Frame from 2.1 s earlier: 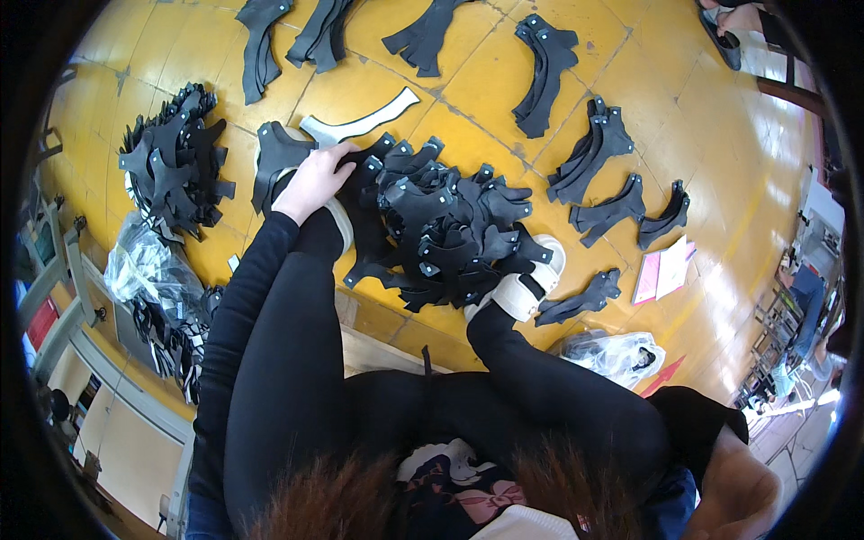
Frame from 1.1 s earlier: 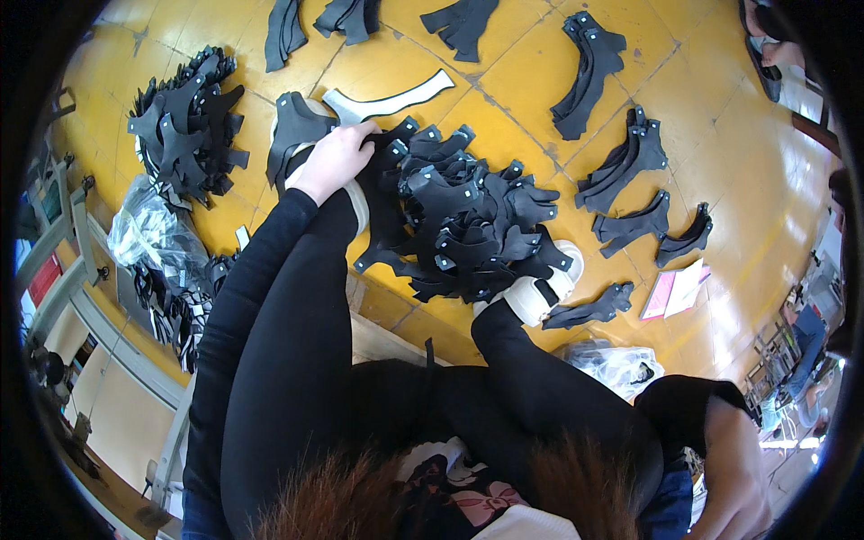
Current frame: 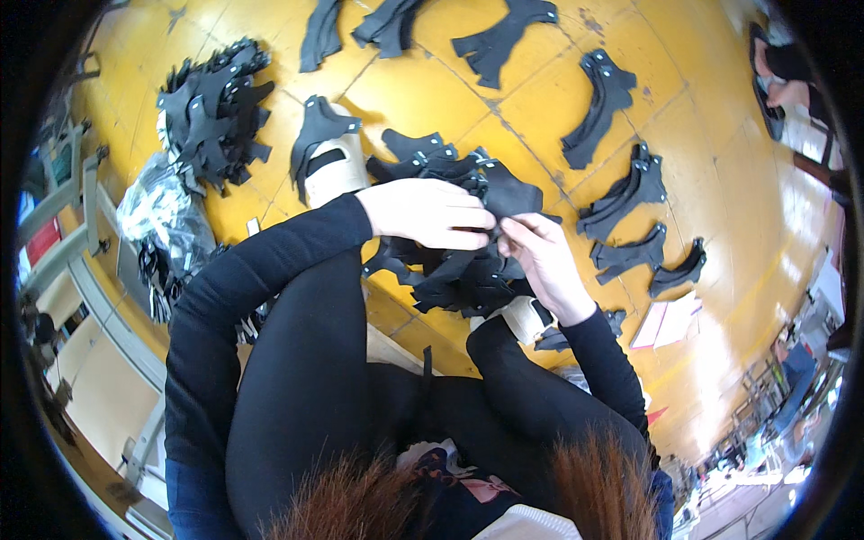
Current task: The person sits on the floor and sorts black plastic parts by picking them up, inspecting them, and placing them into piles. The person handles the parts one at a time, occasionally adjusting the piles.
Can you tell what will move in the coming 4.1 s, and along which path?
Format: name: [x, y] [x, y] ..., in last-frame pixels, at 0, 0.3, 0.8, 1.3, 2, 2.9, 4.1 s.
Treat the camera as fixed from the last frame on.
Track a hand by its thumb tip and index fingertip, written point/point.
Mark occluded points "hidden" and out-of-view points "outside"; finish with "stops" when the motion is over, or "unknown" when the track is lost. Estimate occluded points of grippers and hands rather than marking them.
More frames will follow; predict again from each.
black Y-shaped part with white underside: [505, 197] [501, 199] [484, 241] [486, 235] [528, 195] [515, 203] outside
left hand: [463, 241]/[480, 233] [449, 235]/[464, 236] [406, 140]/[411, 123] [399, 171]/[400, 159] [400, 170]/[400, 159] [403, 168]/[402, 158] [310, 22]/[311, 10]
right hand: [509, 223]/[494, 225] [495, 226]/[489, 228] [484, 261]/[480, 267] [486, 256]/[486, 261] [520, 213]/[522, 213] [508, 223]/[513, 223] [513, 217]/[506, 208]

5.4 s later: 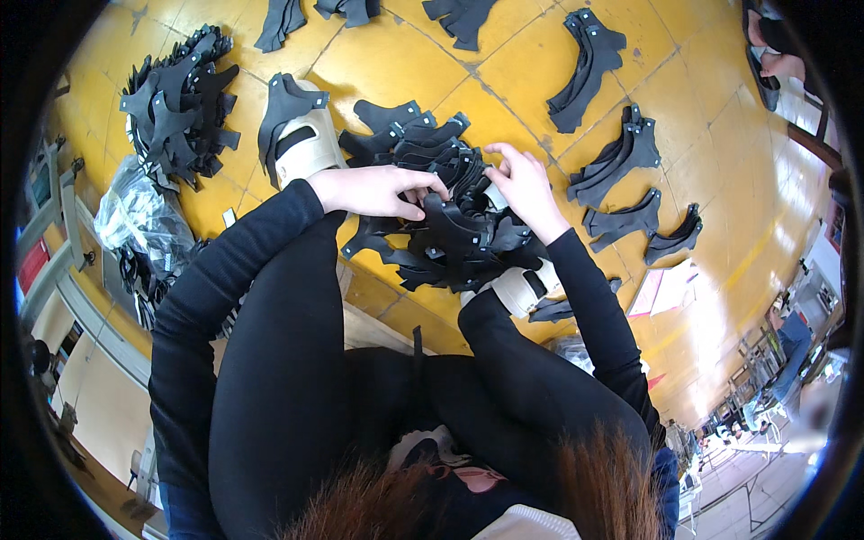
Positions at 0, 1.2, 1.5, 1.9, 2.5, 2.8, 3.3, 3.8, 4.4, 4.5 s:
left hand: [421, 219]/[442, 200] [441, 186]/[460, 175] [447, 182]/[458, 175] [439, 183]/[446, 177] [436, 188]/[447, 186] [435, 185]/[443, 181] [431, 206]/[443, 200] [436, 229]/[448, 227] [425, 200]/[447, 183] [418, 204]/[439, 193]
right hand: [489, 172]/[489, 153] [478, 191]/[480, 176] [485, 201]/[493, 200] [481, 199]/[492, 185] [485, 216]/[491, 208] [485, 220]/[492, 212] [492, 193]/[485, 180] [510, 184]/[511, 169] [482, 183]/[474, 167] [482, 180]/[475, 168]

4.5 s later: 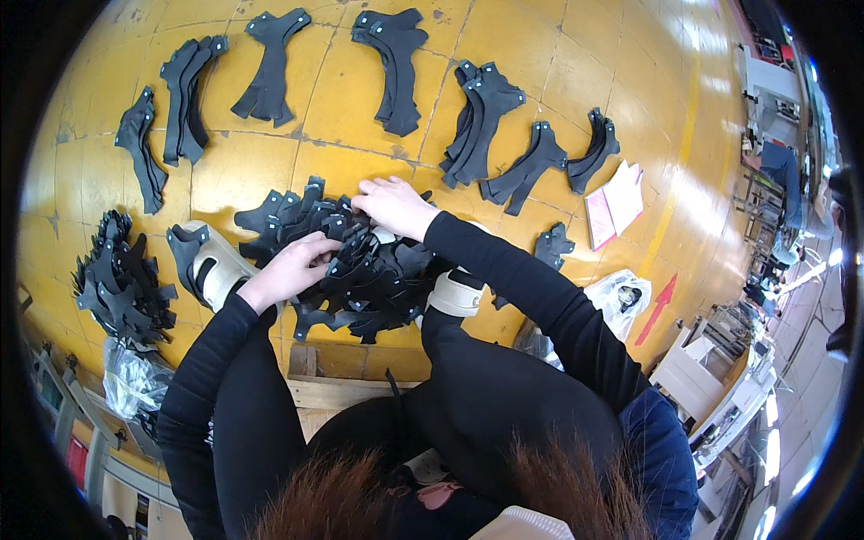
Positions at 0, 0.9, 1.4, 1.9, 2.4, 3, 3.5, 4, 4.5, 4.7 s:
black Y-shaped part: hidden [365, 226] [366, 230] [361, 236] [369, 191] [468, 171] [582, 179] [594, 157] stops
left hand: [323, 271]/[337, 251] [329, 283]/[354, 258] [335, 278]/[354, 250] [344, 275]/[356, 228] [329, 268]/[345, 237] [318, 255]/[326, 226] [214, 313]/[215, 293] [320, 236]/[313, 220] [368, 252]/[369, 245] [391, 249]/[395, 243]
right hand: [371, 216]/[360, 210] [378, 212]/[367, 217] [376, 215]/[367, 217] [372, 222]/[371, 222] [389, 176]/[385, 171] [480, 185]/[484, 175] [584, 183]/[584, 177] [583, 154]/[598, 145] [437, 194]/[430, 190] [430, 213]/[422, 202]

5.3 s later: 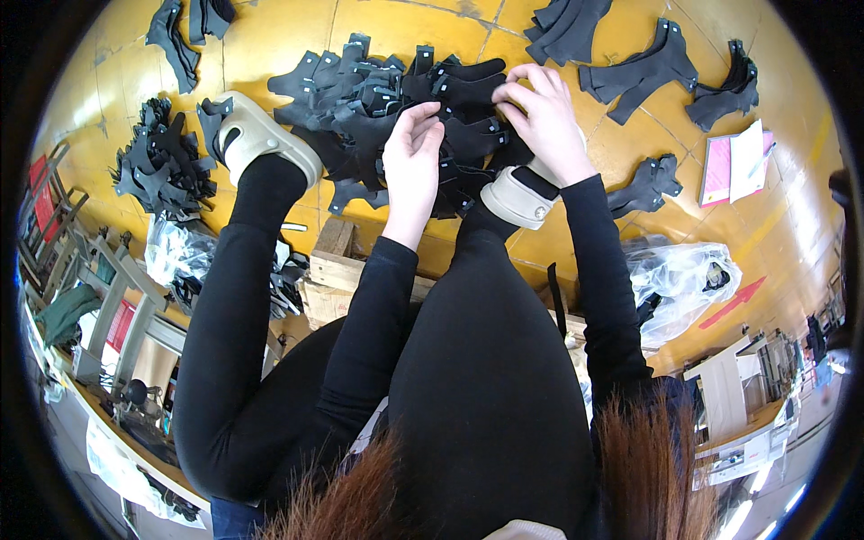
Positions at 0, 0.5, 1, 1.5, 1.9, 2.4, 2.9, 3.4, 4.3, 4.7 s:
bunch of black Y-shaped parts: hidden [472, 143] [311, 90] [387, 82] [242, 112] [266, 112] [353, 89] [350, 94] [241, 118] [234, 110]
left hand: [439, 126]/[436, 107] [487, 152]/[483, 127] [346, 83]/[353, 68] [435, 99]/[421, 97] [258, 75]/[267, 73] [283, 64]/[295, 83] [391, 123]/[395, 57] [411, 100]/[416, 85] [170, 100]/[200, 113] [203, 72]/[216, 106]
right hand: [506, 106]/[500, 94] [514, 123]/[504, 113] [489, 105]/[489, 96] [483, 45]/[476, 39] [480, 113]/[482, 104] [472, 97]/[469, 90] [468, 103]/[450, 87] [394, 90]/[342, 74] [509, 96]/[504, 76] [437, 62]/[419, 45]

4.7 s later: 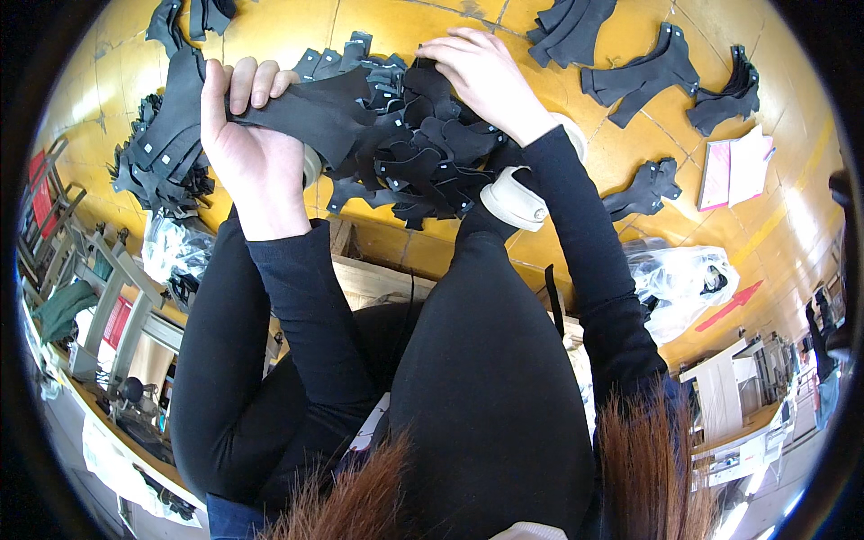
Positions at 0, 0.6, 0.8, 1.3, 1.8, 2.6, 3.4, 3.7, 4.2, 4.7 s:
bunch of black Y-shaped parts: [236, 105] [235, 98] [276, 68] [253, 78] [298, 70] [211, 103] [244, 82] [219, 103] [225, 100] [229, 97]
left hand: [206, 67]/[218, 101] [254, 58]/[254, 69] [300, 43]/[326, 31] [280, 53]/[291, 36] [337, 48]/[357, 47] [226, 60]/[242, 49] [192, 106]/[292, 41] [230, 66]/[236, 60] [240, 63]/[241, 63] [246, 62]/[246, 59]
right hand: [440, 62]/[423, 45] [457, 73]/[456, 58] [471, 64]/[463, 54] outside [406, 122]/[398, 113] [396, 103]/[402, 93] [348, 25]/[352, 6] [387, 101]/[383, 80] [407, 114]/[404, 110] [398, 153]/[395, 151]

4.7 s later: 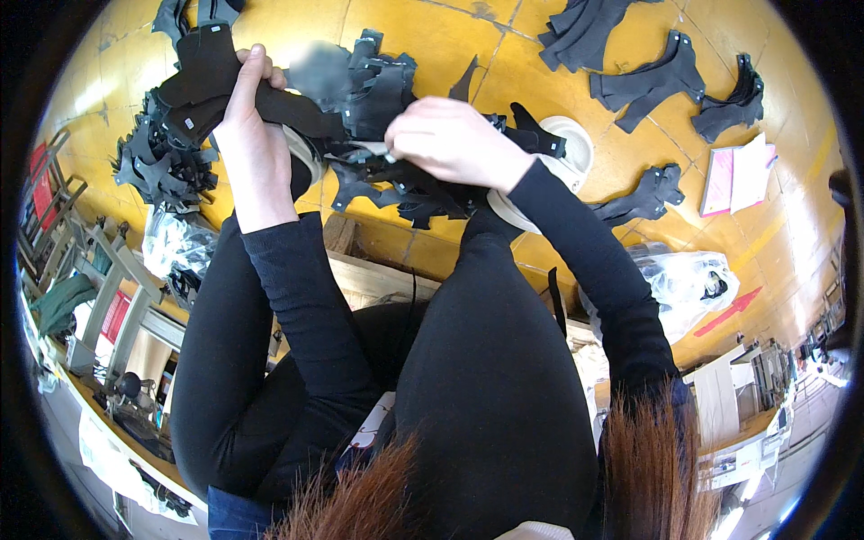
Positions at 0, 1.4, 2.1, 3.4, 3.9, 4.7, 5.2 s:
bunch of black Y-shaped parts: [235, 92] [228, 105] [212, 98] [187, 109] [166, 122] [128, 149] [114, 159]
left hand: [253, 57]/[254, 53] [204, 101]/[246, 59] [210, 64]/[231, 47] [158, 130]/[157, 54] [90, 159]/[122, 118] [80, 130]/[87, 146] [66, 152]/[69, 159]
right hand: [405, 153]/[403, 151] outside [452, 184]/[453, 176] [455, 102]/[457, 84] [410, 209]/[406, 198] [476, 154]/[477, 145] [444, 119]/[441, 107]

